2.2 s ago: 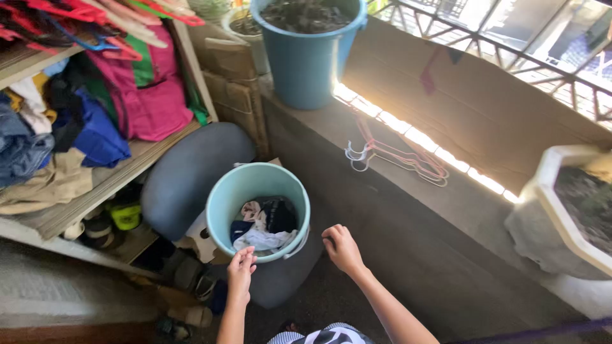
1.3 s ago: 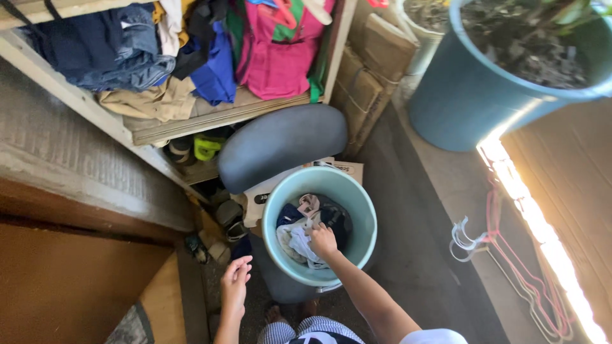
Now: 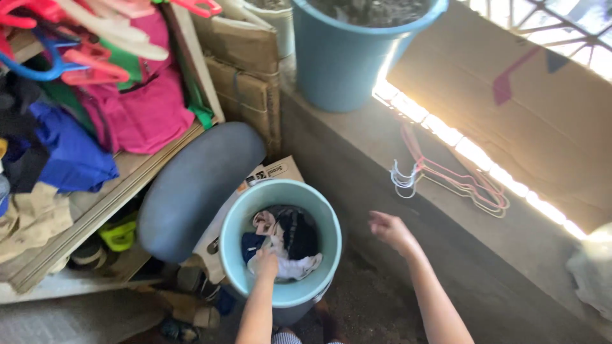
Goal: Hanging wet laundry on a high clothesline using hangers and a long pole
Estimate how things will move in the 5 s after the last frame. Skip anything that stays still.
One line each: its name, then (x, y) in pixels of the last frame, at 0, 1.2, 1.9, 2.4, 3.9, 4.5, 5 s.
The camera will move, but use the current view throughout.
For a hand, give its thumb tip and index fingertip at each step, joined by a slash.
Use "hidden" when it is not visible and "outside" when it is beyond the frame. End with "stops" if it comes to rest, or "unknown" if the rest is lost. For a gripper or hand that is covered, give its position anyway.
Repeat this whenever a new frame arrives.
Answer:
white tank top: (292, 266) (267, 211) (259, 200) (246, 195) (267, 208) (259, 194) (239, 203)
left hand: (275, 260)/(276, 257) (242, 198)/(241, 200) (273, 190)/(270, 170) (243, 172)/(246, 187) (212, 217)/(219, 212) (247, 190)/(248, 182) (160, 186)/(162, 181)
right hand: (369, 228)/(371, 212) (274, 219)/(274, 208) (251, 230)/(248, 209) (241, 224)/(236, 210) (274, 163)/(277, 160) (259, 180)/(261, 115) (259, 179)/(249, 170)

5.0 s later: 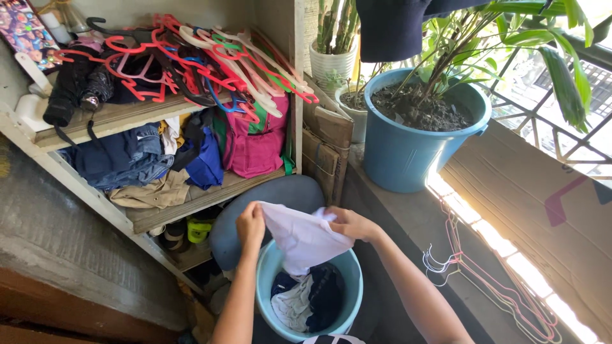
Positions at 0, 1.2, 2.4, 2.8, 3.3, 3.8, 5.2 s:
white tank top: (304, 238) (307, 247) (324, 250) (306, 258) (285, 251) (301, 248) (304, 273)
left hand: (258, 204)/(260, 202) (285, 229)/(286, 221) (323, 227)/(319, 207) (284, 248)/(277, 233) (243, 251)/(243, 246) (267, 251)/(263, 236) (295, 247)/(288, 244)
right hand: (326, 222)/(321, 214) (323, 244)/(324, 239) (303, 235)/(296, 235) (319, 227)/(312, 229) (359, 211)/(357, 213) (328, 216)/(314, 196) (301, 213)/(299, 218)

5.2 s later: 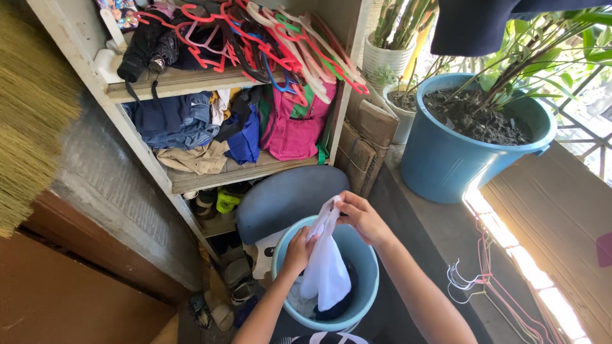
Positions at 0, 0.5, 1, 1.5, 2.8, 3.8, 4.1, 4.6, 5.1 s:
white tank top: (325, 260) (332, 248) (309, 238) (317, 232) (330, 258) (330, 249) (324, 250) (311, 240) (321, 239)
pink wire hanger: (507, 294) (507, 294) (507, 294) (507, 294) (514, 292) (396, 294) (347, 270) (318, 257) (305, 253)
left hand: (318, 234)/(313, 231) (299, 227)/(293, 228) (301, 211)/(304, 195) (310, 197)/(315, 191) (330, 240)/(338, 234) (337, 213)/(337, 191) (340, 220)/(347, 195) (318, 214)/(312, 208) (303, 235)/(314, 230)
right hand: (333, 201)/(331, 206) (362, 217)/(369, 222) (360, 224)/(359, 224) (370, 236)/(381, 224) (473, 268)/(478, 266) (420, 286)/(410, 282) (364, 255)/(358, 250) (345, 258)/(337, 249) (342, 263)/(336, 260)

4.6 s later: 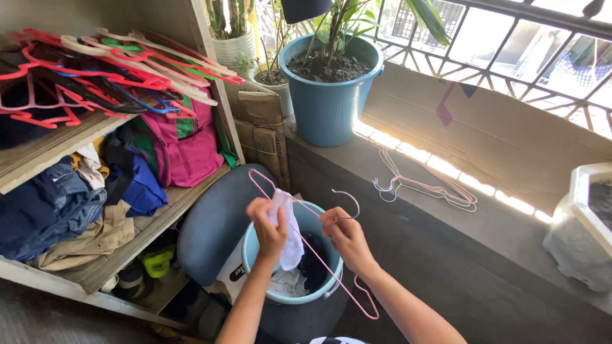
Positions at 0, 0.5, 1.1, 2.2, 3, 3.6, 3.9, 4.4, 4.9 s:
white tank top: (289, 232) (294, 226) (310, 225) (294, 236) (299, 224) (309, 220) (307, 227) (317, 206) (330, 207)
pink wire hanger: (316, 234) (318, 231) (320, 209) (288, 214) (287, 187) (303, 182) (308, 177) (317, 164) (336, 166)
left hand: (280, 208)/(272, 206) (277, 234)/(284, 223) (290, 252)/(288, 260) (296, 232)/(296, 237) (252, 181)/(251, 183) (265, 171)/(262, 170) (258, 167)/(257, 168) (266, 158)/(265, 158) (288, 151)/(291, 144)
right hand: (328, 224)/(318, 222) (338, 224)/(332, 226) (339, 175)/(329, 176) (285, 187)/(279, 190) (285, 166)/(287, 170) (309, 166)/(299, 160) (367, 168)/(358, 180) (386, 166)/(385, 157) (407, 166)/(404, 166)

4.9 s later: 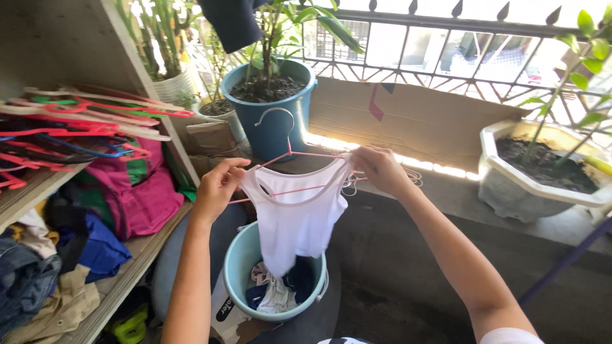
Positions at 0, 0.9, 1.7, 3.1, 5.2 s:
white tank top: (295, 214) (428, 195) (569, 233) outside hidden
pink wire hanger: (292, 174) (457, 147) outside outside hidden
long purple pole: (566, 262) (566, 262) (566, 262) outside outside
left hand: (243, 172)/(245, 164) (336, 165)/(339, 164) (465, 209)/(469, 199) outside outside
right hand: (353, 160)/(351, 161) (486, 154)/(488, 157) outside outside unknown

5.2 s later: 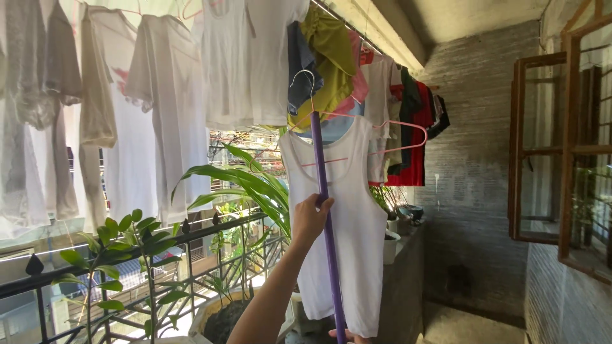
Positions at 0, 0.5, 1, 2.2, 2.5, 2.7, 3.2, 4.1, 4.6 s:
white tank top: hidden (292, 165) (228, 32) (172, 40) (172, 40) (172, 40) (172, 40) hidden hidden
pink wire hanger: hidden (284, 65) outside outside outside hidden hidden hidden hidden
long purple pole: (328, 227) (291, 176) (243, 136) (214, 136) (226, 160) (235, 186) (242, 260) outside outside
left hand: (332, 199)/(325, 206) (286, 187)/(275, 176) (194, 229)/(187, 224) (201, 219)/(194, 199) (202, 215)/(204, 206) (222, 212)/(223, 205) (249, 273)/(242, 269) outside outside

